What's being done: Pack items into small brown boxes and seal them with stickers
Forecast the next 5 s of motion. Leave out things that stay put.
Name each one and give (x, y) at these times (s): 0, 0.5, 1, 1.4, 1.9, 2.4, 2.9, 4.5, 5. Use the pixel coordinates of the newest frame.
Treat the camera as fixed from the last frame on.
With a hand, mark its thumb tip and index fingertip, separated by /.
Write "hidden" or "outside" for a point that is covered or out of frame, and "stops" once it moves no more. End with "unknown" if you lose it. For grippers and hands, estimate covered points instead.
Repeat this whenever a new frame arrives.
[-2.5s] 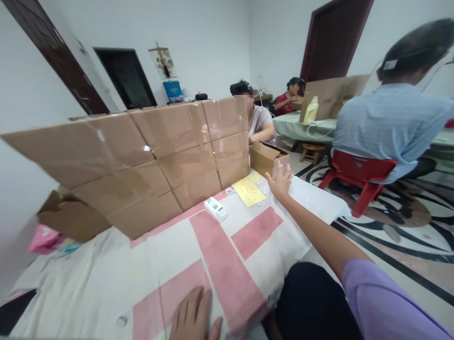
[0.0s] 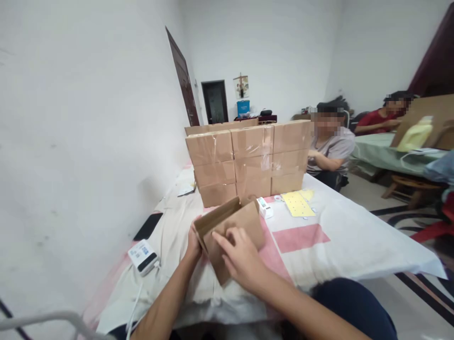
small brown cardboard box: (228, 236) (229, 234) (233, 258) (221, 242) (231, 252) (221, 237) (223, 243) (231, 240) (231, 243)
pink wet wipes pack: hidden (184, 203) (225, 230) (227, 209) (211, 234) (214, 248) (211, 244) hidden hidden
right hand: (226, 255)/(212, 231) (236, 243)/(236, 240) (242, 233)/(220, 210) (244, 227)/(230, 191) (226, 242)/(210, 221) (226, 245)/(216, 243) (263, 212)/(258, 216) (266, 205)/(266, 205) (264, 202)/(264, 204)

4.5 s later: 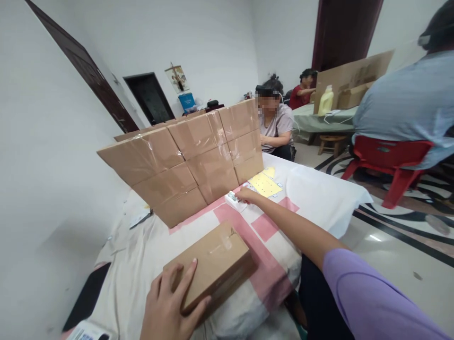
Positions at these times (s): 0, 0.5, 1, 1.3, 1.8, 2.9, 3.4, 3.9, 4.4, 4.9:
small brown cardboard box: (207, 264) (209, 269) (210, 273) (206, 266) (204, 263) (202, 263) (202, 270) (200, 288) (186, 287) (178, 292)
small clear sticker: hidden hidden hidden hidden hidden hidden hidden (217, 215) (219, 244) (217, 243)
right hand: (237, 198)/(238, 198) (235, 196)/(235, 198) (239, 197)/(240, 200) (241, 197)/(241, 197) (242, 200)/(242, 200) (241, 205)/(243, 207) (242, 209)/(244, 210) (213, 219)/(220, 221) (218, 251)/(214, 212) (213, 249)/(215, 227)

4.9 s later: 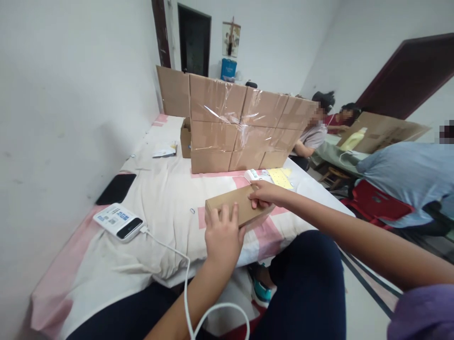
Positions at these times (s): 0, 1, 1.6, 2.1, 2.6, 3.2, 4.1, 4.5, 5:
small brown cardboard box: (238, 208) (233, 207) (231, 212) (317, 199) (302, 162) stops
small brown cardboard box: (186, 139) (186, 139) (186, 139) (186, 139) (186, 139) (186, 139) (160, 121) (223, 185) (257, 197)
flat white and yellow pouch: (165, 149) (165, 149) (165, 149) (165, 149) (165, 149) (165, 149) (126, 144) (132, 121) (249, 165)
small clear sticker: (249, 197) (258, 201) (254, 201) hidden hidden hidden hidden hidden hidden
left hand: (241, 225)/(236, 203) (241, 220)/(238, 203) (233, 220)/(238, 203) (246, 243)/(248, 227) (243, 241)/(249, 231) (168, 157)/(159, 155) (137, 142)/(126, 139) (130, 145)/(127, 126) (230, 181)/(252, 184)
right hand: (249, 199)/(247, 186) (273, 220)/(259, 206) (267, 232)/(255, 204) (341, 207)/(344, 197) (301, 160)/(312, 156) (174, 159)/(170, 144) (162, 129)/(163, 133) (254, 180)/(262, 186) (281, 188)/(287, 194)

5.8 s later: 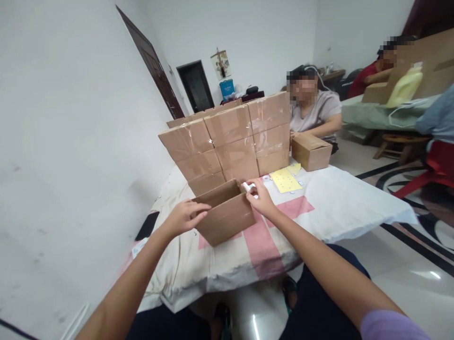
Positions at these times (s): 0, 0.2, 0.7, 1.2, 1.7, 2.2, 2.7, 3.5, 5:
small brown cardboard box: (225, 213) (221, 215) (208, 222) (214, 225) stops
left hand: (206, 214)/(212, 209) (212, 230)/(219, 222) (197, 231)/(185, 212) (211, 238)/(207, 218) (207, 243)/(207, 222) stops
right hand: (248, 194)/(245, 187) (243, 193)/(239, 199) (227, 213)/(224, 199) (234, 203)/(233, 203) (254, 187)/(254, 189) (253, 185)/(253, 186) (254, 187)/(253, 192) (256, 188)/(256, 191) (261, 191)/(253, 188)

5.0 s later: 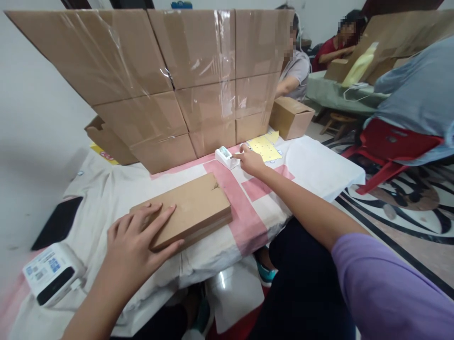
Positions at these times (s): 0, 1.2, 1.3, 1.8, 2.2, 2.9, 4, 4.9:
small brown cardboard box: (187, 213) (187, 211) (187, 212) (187, 212) (186, 212) (186, 211) (184, 210) (177, 215)
right hand: (243, 159)/(232, 156) (245, 164)/(232, 152) (245, 165)/(232, 156) (243, 161)/(232, 151) (245, 153)/(245, 152) (233, 161)/(236, 162) stops

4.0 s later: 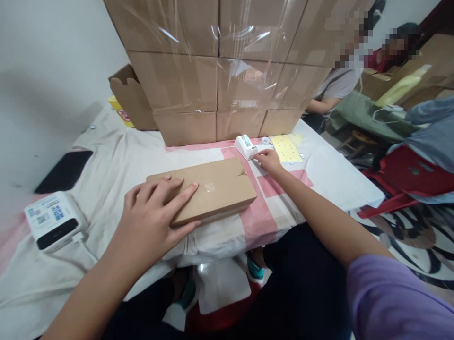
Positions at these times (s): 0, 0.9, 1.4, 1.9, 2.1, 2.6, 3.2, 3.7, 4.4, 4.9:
small brown cardboard box: (207, 192) (201, 195) (202, 193) (202, 194) (200, 192) (204, 193) (205, 200) (184, 196) (193, 202) (198, 205)
small clear sticker: hidden hidden hidden hidden hidden (254, 158) (244, 154) (195, 229) (190, 190) (189, 189)
left hand: (195, 218)/(194, 187) (191, 219)/(191, 190) (190, 219)/(191, 190) (190, 217)/(192, 189) (189, 217)/(193, 189) (190, 218)/(192, 188) (194, 219)/(195, 187) (181, 223)/(184, 223) (150, 208)/(154, 215) (188, 175)/(186, 187)
right hand: (253, 156)/(258, 156) (256, 153)/(257, 154) (259, 157)/(262, 155) (254, 155)/(260, 149) (253, 155)/(260, 149) (252, 158)/(259, 151) (246, 151)/(254, 135) (212, 228)/(200, 174) (224, 190)/(210, 170) (225, 188)/(212, 171)

